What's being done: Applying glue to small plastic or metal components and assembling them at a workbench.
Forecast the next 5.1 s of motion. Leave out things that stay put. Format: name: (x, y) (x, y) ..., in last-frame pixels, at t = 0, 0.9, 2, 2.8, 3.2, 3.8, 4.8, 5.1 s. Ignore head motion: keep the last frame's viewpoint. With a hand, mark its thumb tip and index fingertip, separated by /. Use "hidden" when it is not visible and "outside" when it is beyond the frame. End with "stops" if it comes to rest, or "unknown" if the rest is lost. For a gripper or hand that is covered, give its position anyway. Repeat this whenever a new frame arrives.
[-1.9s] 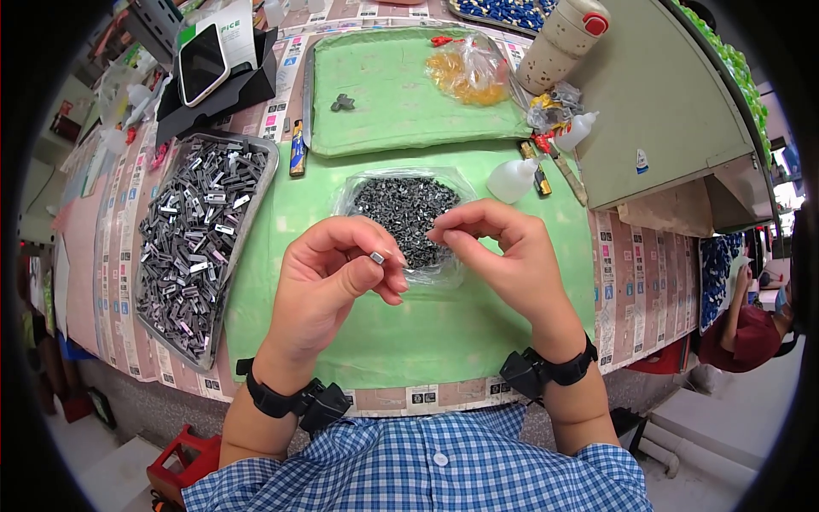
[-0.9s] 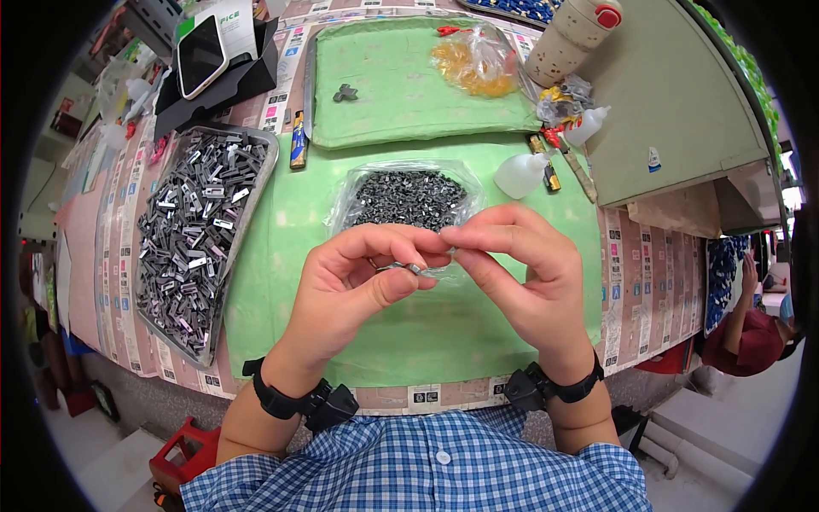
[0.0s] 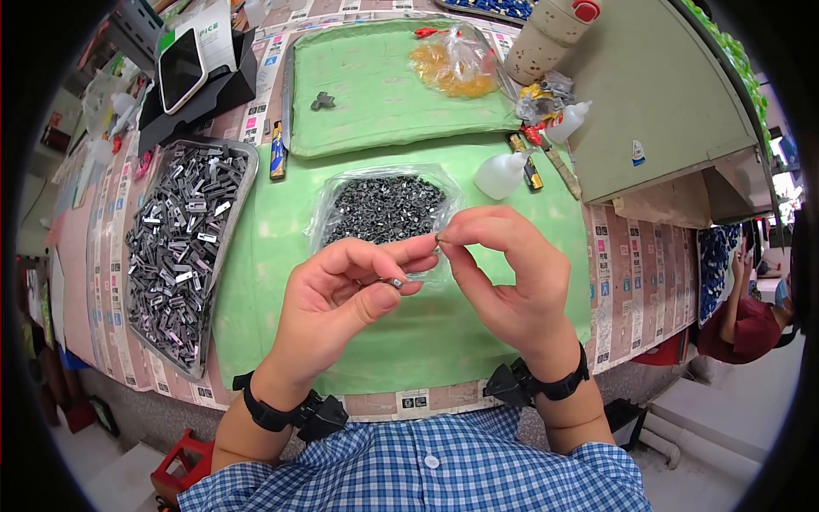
small silver rectangular shell: (397, 283) (408, 294) (361, 256) (358, 250) (362, 251) (401, 269) stops
tiny dark metal insert: (439, 238) (441, 289) hidden hidden hidden (405, 292) (405, 279) (408, 279)
left hand: (398, 289)/(397, 275) (400, 301)/(406, 285) (359, 267)/(368, 254) (347, 261)/(361, 240) (351, 261)/(364, 244) (393, 278)/(397, 258) (396, 268)/(390, 254) (393, 267)/(390, 252)
right hand: (457, 247)/(461, 232) (456, 289)/(495, 266) (462, 313)/(455, 305) (476, 318)/(471, 313) (470, 313)/(467, 307) (419, 295)/(436, 296) (421, 289)/(428, 282) (423, 285)/(439, 281)

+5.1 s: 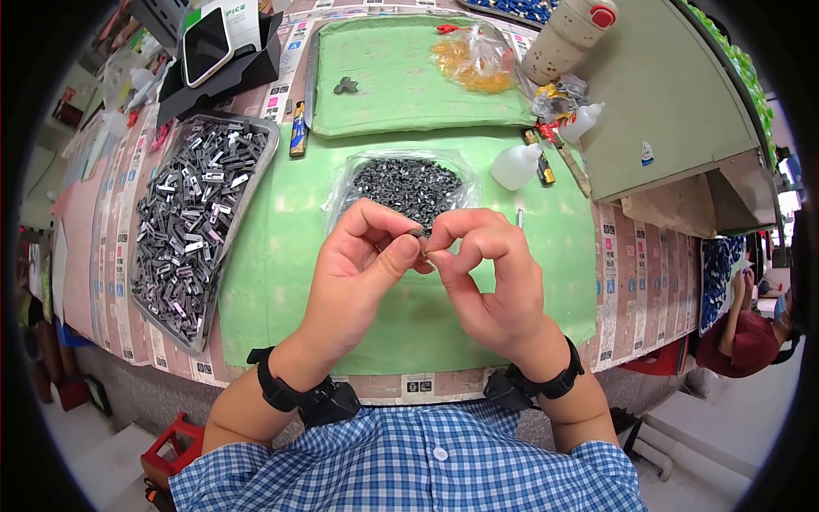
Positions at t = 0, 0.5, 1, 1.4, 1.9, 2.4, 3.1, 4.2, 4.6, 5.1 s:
small silver rectangular shell: (422, 239) (423, 240) (433, 268) (433, 268) (433, 264) (428, 267) (425, 278) (426, 281) (429, 277) (434, 288)
tiny dark metal insert: (426, 253) (427, 255) (445, 264) (441, 266) (441, 264) (442, 267) (435, 279) (439, 281) (441, 278) (446, 291)
left hand: (411, 241)/(409, 228) (415, 248)/(412, 234) (423, 274)/(426, 262) (427, 268)/(429, 256) (425, 266)/(427, 258) (426, 267)/(422, 264) (427, 276)/(411, 275) (426, 282)/(413, 278) (428, 277)/(421, 274) (429, 289)/(437, 275)
right hand: (439, 262)/(458, 254) (433, 268)/(461, 262) (462, 264)/(486, 271) (455, 269)/(490, 297) (455, 266)/(487, 293) (462, 280)/(471, 274) (444, 279)/(474, 288) (447, 282)/(490, 293) (453, 279)/(497, 293) (449, 300)/(518, 296)

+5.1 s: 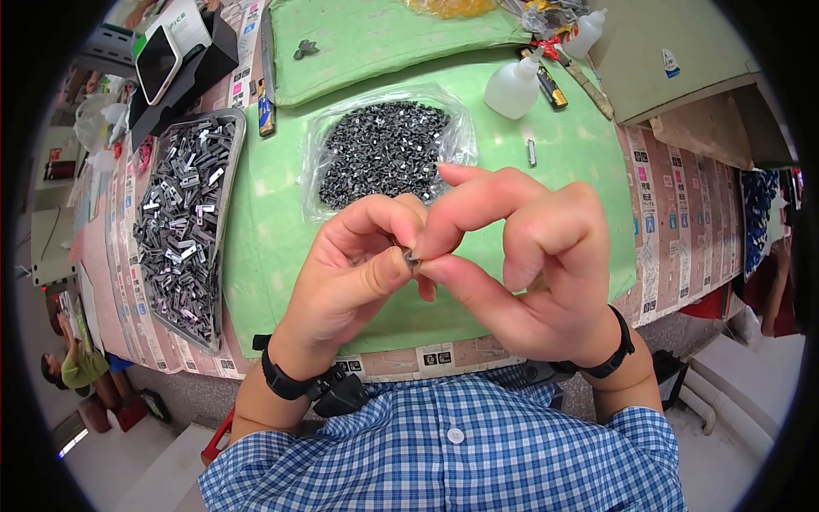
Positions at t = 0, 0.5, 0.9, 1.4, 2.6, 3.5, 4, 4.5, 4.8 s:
small silver rectangular shell: (409, 257) (414, 258) (406, 262) (407, 259) (417, 298) (417, 295) (417, 282) (415, 277) (419, 272)
tiny dark metal insert: (417, 262) (420, 261) (411, 266) (416, 258) (423, 301) (423, 299) (421, 280) (417, 263) (418, 258)
left hand: (401, 261)/(414, 240) (407, 266)/(412, 244) (411, 262)/(393, 256) (387, 260)/(406, 246) (411, 296)/(401, 279) (415, 314)/(407, 264) (411, 292)/(404, 261) (386, 270)/(397, 265) (392, 267)/(399, 258)
right hand: (431, 270)/(514, 262) (439, 260)/(510, 265) (432, 261)/(482, 274) (446, 261)/(514, 228) (439, 299)/(501, 282) (442, 302)/(519, 261) (439, 288)/(518, 246) (438, 281)/(511, 229) (441, 272)/(515, 225)

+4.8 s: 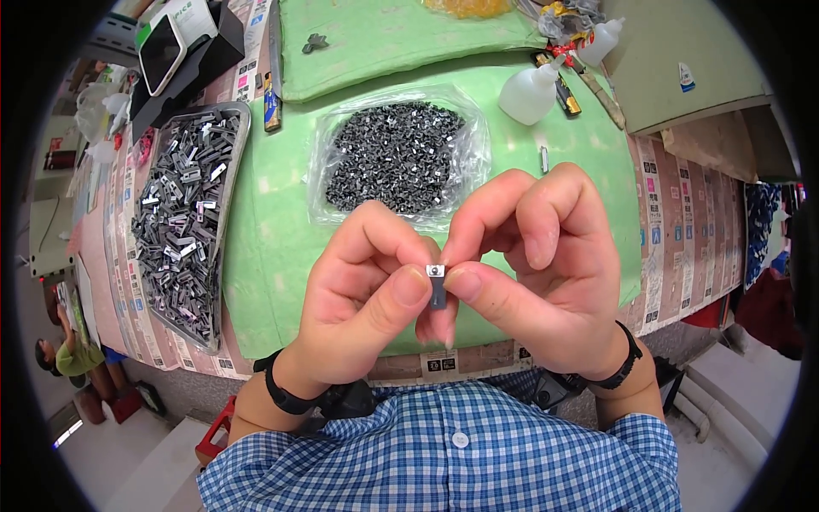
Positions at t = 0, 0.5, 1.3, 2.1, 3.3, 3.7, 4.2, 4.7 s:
small silver rectangular shell: (436, 284) (441, 272) (437, 248) (428, 250) (439, 257) stops
left hand: (409, 279)/(415, 268) (433, 282)/(430, 250) (433, 274)/(433, 257) (425, 273)/(428, 257) (433, 271)/(419, 250) (432, 274)/(419, 258) (434, 271)/(418, 263) unknown
right hand: (459, 284)/(537, 241) (459, 277)/(534, 277) (463, 293)/(487, 296) (454, 289)/(481, 296) (459, 265)/(523, 282) (465, 266)/(517, 282) (462, 261)/(519, 297) (460, 270)/(503, 281)

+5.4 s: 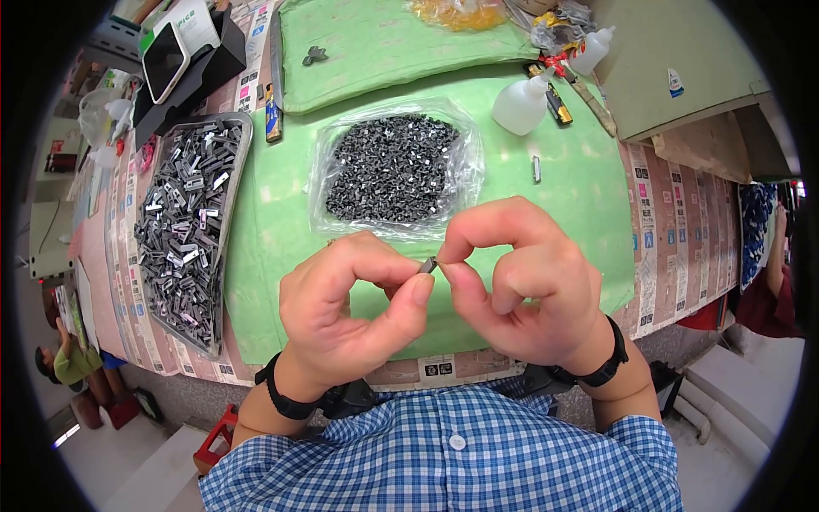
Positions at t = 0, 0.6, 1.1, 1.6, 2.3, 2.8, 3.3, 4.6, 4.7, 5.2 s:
small silver rectangular shell: (427, 265) (421, 256) (430, 284) (432, 279) (383, 231) (393, 254) (392, 263) (433, 232) stops
small silver rectangular shell: (536, 169) (536, 169) (536, 169) (536, 169) (527, 161) (508, 237) (512, 244) (446, 231) stops
left hand: (425, 282)/(405, 271) (408, 275)/(398, 251) (416, 297)/(410, 270) (423, 298)/(417, 273) (394, 242)/(401, 209) (403, 259)/(417, 234) (405, 266)/(420, 240) (423, 247)/(428, 222) stops
right hand: (450, 279)/(483, 279) (465, 263)/(513, 264) (449, 290)/(519, 276) (464, 279)/(530, 263) (531, 175)/(541, 155) (508, 262)/(511, 188) (514, 274)/(541, 157) (460, 248)/(467, 178) (460, 248)/(467, 178) (458, 256)/(465, 178)

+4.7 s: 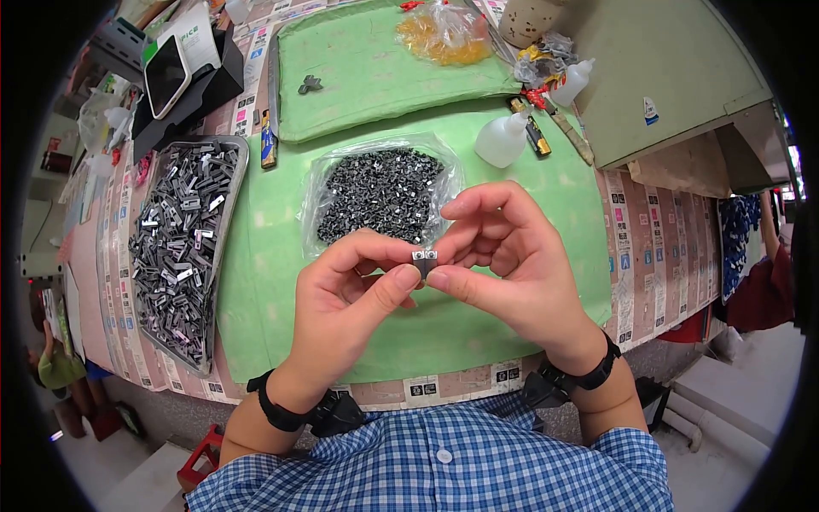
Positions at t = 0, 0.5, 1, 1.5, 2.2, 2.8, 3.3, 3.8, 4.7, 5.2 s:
small silver rectangular shell: (418, 260) (421, 264) (424, 266) (444, 265) (568, 131) (449, 85) stops
small silver rectangular shell: (430, 260) (433, 263) (437, 264) (456, 260) (550, 198) (550, 198) (550, 198) (550, 198) hidden hidden
small silver rectangular shell: hidden hidden hidden hidden hidden hidden hidden hidden (275, 186) (328, 238)
left hand: (409, 274)/(415, 251) (413, 279)/(418, 256) (416, 283)/(409, 258) (431, 284)/(424, 263) (394, 254)/(388, 245) (372, 244)/(371, 238) (315, 216)/(345, 234) (195, 224)/(189, 206) (293, 191)/(276, 153) (332, 253)/(346, 216)
right hand: (443, 275)/(451, 211) (442, 282)/(449, 211) (443, 278)/(444, 221) (462, 276)/(465, 225) (567, 137)/(578, 123) (558, 100)/(559, 97) (578, 114)/(570, 125) (575, 113)/(563, 129) (498, 152)/(530, 102) (498, 152)/(508, 132)

